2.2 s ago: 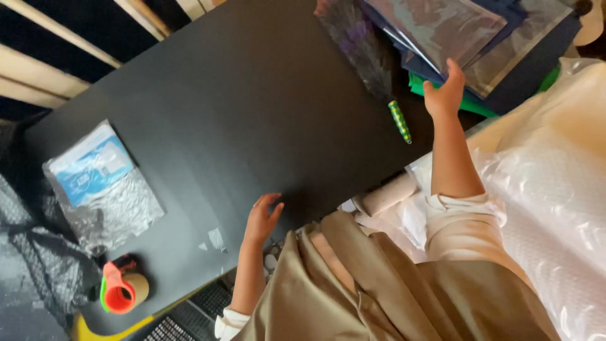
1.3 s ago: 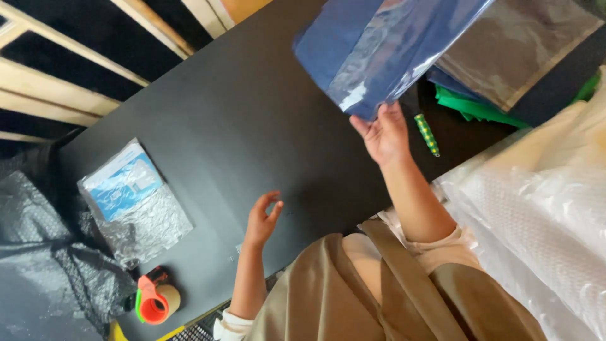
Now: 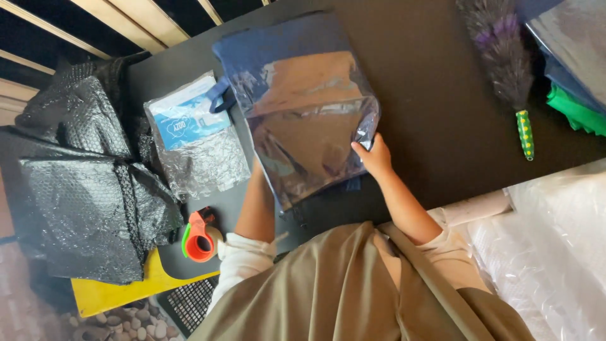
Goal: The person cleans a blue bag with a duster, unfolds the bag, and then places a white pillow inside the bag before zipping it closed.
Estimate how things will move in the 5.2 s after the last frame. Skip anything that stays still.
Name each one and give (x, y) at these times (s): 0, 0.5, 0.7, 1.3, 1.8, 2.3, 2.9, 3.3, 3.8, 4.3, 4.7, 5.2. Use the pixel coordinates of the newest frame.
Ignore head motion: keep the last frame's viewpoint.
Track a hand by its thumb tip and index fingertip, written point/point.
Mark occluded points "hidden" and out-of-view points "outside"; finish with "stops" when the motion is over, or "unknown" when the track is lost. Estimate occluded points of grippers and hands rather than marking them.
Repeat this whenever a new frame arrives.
blue bag with clear window: (298, 109) (267, 147) (302, 127) (349, 125) (341, 130) (351, 117) (348, 109) stops
feather duster with green handle: (504, 62) (504, 62) (504, 62) (504, 62) (504, 62) (504, 62) (504, 62) (503, 41) (327, 186) (298, 150) (302, 91) (319, 79)
left hand: (233, 120)/(254, 98) (289, 143)/(269, 134) (258, 158)/(231, 150) (302, 176)/(263, 166) (300, 174)/(261, 166) (289, 191)/(265, 182) (288, 191)/(262, 183) (289, 191)/(260, 183) (283, 194)/(261, 186) (291, 193)/(262, 185) stops
right hand: (353, 143)/(370, 135) (331, 144)/(334, 146) (392, 120)/(400, 113) (473, 126)/(483, 101) (445, 142)/(439, 128) (473, 149)/(474, 135) (477, 93)/(463, 82) (519, 122)/(533, 117) (394, 155)/(379, 147) (374, 136)/(361, 132) (361, 122)/(354, 113) (372, 117)/(367, 108)

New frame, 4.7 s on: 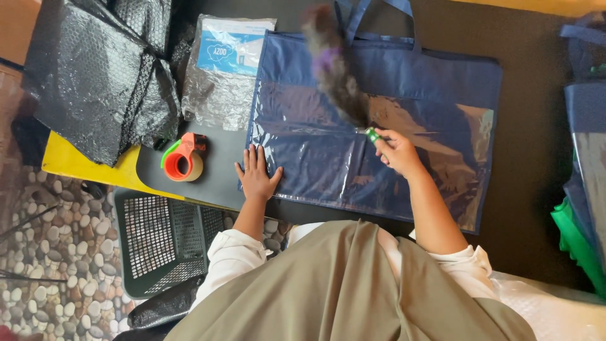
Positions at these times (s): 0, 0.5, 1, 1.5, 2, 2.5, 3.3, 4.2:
feather duster with green handle: (341, 83) (362, 81) (428, 100) (414, 112) (403, 125) (432, 158) (508, 150) (499, 157)
right hand: (376, 141)/(375, 130) (388, 142)/(388, 132) (444, 167)/(446, 154) (442, 171)/(442, 160) (441, 181)/(441, 169) (475, 213)/(471, 202) (494, 219)/(498, 207) (491, 228)/(500, 219)

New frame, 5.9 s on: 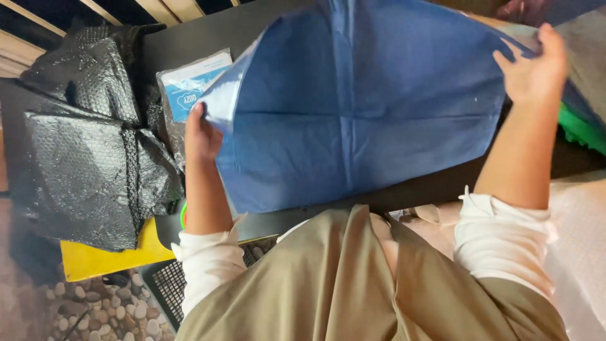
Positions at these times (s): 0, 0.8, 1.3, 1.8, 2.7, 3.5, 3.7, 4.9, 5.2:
feather duster with green handle: (523, 11) (523, 11) (523, 11) (523, 11) (365, 147) (365, 53) (343, 145) (388, 109) (387, 85)
left hand: (198, 110)/(207, 104) (268, 184)/(241, 168) (278, 188)/(251, 173) (346, 188)/(333, 157) (290, 183)/(265, 180) (291, 182)/(263, 176) (290, 182)/(264, 178) (331, 175)/(294, 158) (330, 175)/(294, 158)
right hand: (547, 34)/(532, 37) (468, 131)/(474, 130) (475, 143)/(487, 151) (471, 126)/(479, 131) (400, 142)/(391, 132) (377, 103)/(373, 97) (373, 131)/(367, 129) (432, 125)/(427, 117) (431, 124)/(425, 115)

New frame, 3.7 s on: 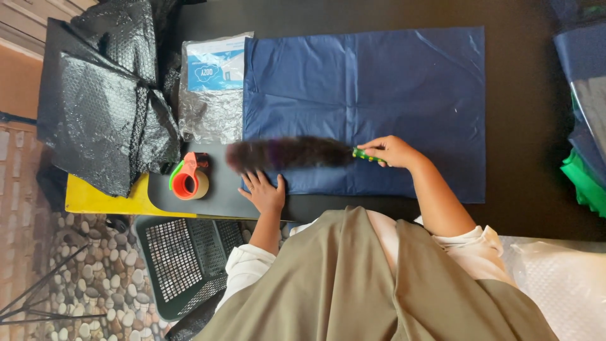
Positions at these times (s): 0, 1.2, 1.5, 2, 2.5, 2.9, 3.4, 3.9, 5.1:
blue bag with clear window: (362, 114) (362, 114) (362, 114) (362, 114) (362, 114) (362, 114) (362, 114) (362, 114) (329, 107)
feather duster with green handle: (303, 152) (375, 130) (374, 105) (407, 98) (490, 105) (544, 115) (517, 111) (507, 109) (548, 136)
left hand: (280, 178)/(257, 168) (319, 180)/(288, 155) (318, 180)/(289, 155) (318, 180)/(288, 155) (317, 179)/(287, 155) (317, 179)/(288, 155) (318, 178)/(288, 155) (318, 178)/(288, 155) (335, 132)/(334, 130)
right hand: (370, 148)/(365, 144) (433, 155)/(431, 147) (428, 154)/(426, 144) (453, 161)/(450, 151) (505, 184)/(505, 173) (529, 184)/(531, 178) (518, 178)/(520, 173) (516, 182)/(520, 174) (346, 181)/(389, 153)

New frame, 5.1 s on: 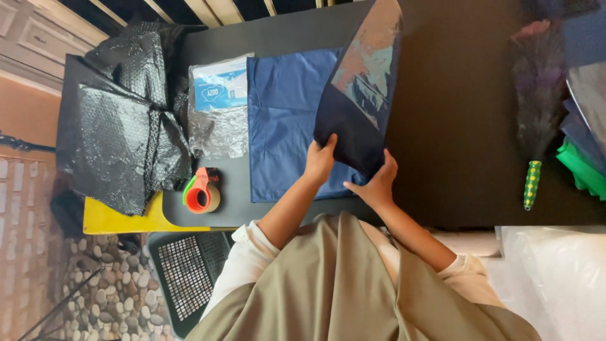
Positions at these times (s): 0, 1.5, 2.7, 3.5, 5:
blue bag with clear window: (327, 109) (328, 111) (308, 39) stops
feather duster with green handle: (537, 104) (537, 104) (537, 104) hidden (277, 89)
white pillow in plastic wrap: (559, 275) hidden outside (391, 106) (329, 115)
left hand: (334, 132)/(333, 131) (248, 165)/(248, 166) outside (267, 140)/(253, 128) (270, 155)/(244, 143)
right hand: (349, 179)/(388, 148) (345, 181)/(350, 149) outside (482, 174)/(520, 182) (381, 139)/(373, 127)

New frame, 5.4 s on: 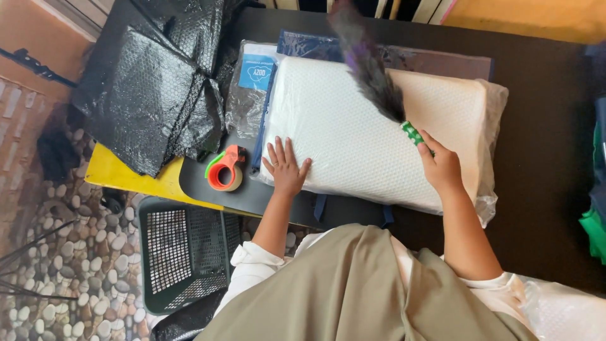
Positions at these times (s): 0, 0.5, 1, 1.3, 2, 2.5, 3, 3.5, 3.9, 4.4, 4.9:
feather duster with green handle: (374, 76) (370, 78) (349, 92) (345, 127) (373, 161) (373, 154) (403, 144) (456, 126) (496, 133) (488, 125) (465, 127)
right hand: (420, 147)/(420, 132) (422, 144)/(422, 131) (415, 144)/(414, 134) (439, 170)/(429, 160) (463, 182)/(458, 173) (459, 182)/(454, 172) (492, 200)/(483, 188) (514, 217)/(504, 204) (522, 204)/(514, 196) (528, 203)/(522, 196) (511, 206)/(509, 198)

